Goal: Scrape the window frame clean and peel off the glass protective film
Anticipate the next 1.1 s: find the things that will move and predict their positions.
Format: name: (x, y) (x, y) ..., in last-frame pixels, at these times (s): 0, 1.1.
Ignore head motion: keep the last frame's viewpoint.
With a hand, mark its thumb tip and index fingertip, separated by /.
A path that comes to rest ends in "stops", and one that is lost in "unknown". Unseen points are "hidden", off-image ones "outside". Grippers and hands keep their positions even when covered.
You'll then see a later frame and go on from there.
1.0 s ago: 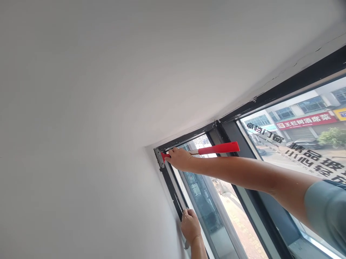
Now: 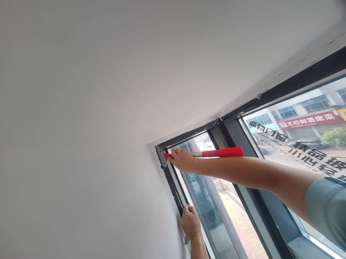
red-handled scraper: (199, 154) (206, 167)
black protective film strip: (188, 207) (212, 238)
left hand: (188, 209)/(191, 211) (184, 207)/(187, 203)
right hand: (178, 162)/(172, 158) (183, 176)/(176, 171)

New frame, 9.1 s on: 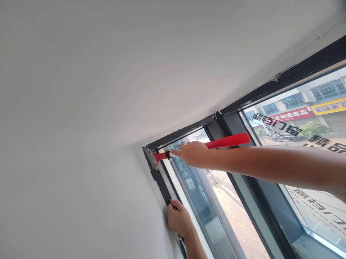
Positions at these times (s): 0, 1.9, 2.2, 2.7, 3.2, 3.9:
red-handled scraper: hidden (194, 152) (197, 154) (199, 154) (197, 151) (203, 165)
black protective film strip: (174, 206) (174, 207) (175, 208) (174, 208) (174, 208) (187, 251)
left hand: (171, 202)/(176, 206) (171, 202)/(176, 206) (171, 202)/(176, 206) (171, 202)/(175, 206) (171, 202)/(175, 206) (173, 209)/(177, 207)

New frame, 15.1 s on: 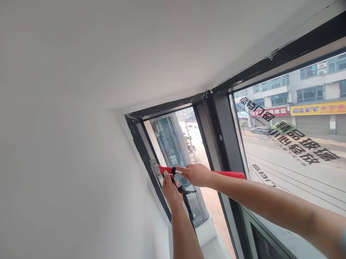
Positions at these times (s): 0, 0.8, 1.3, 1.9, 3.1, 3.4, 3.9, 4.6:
red-handled scraper: (196, 173) (195, 166) (196, 168) (194, 170) (199, 183) (199, 185) (199, 188) (201, 193)
black protective film strip: (185, 196) (185, 193) (186, 194) (185, 196) (190, 208) (190, 210) (190, 213) (192, 218)
left hand: (166, 170)/(171, 175) (165, 166)/(169, 172) (167, 169)/(170, 173) (166, 171)/(169, 176) (170, 183)/(174, 188) (171, 185)/(176, 191) (172, 188)/(176, 194) (174, 193)/(178, 199)
right hand: (182, 174)/(176, 167) (179, 170)/(173, 162) (180, 172)/(175, 164) (180, 174)/(175, 166) (185, 186)/(178, 177) (189, 190)/(180, 180) (190, 193)/(180, 183) (194, 199)/(182, 188)

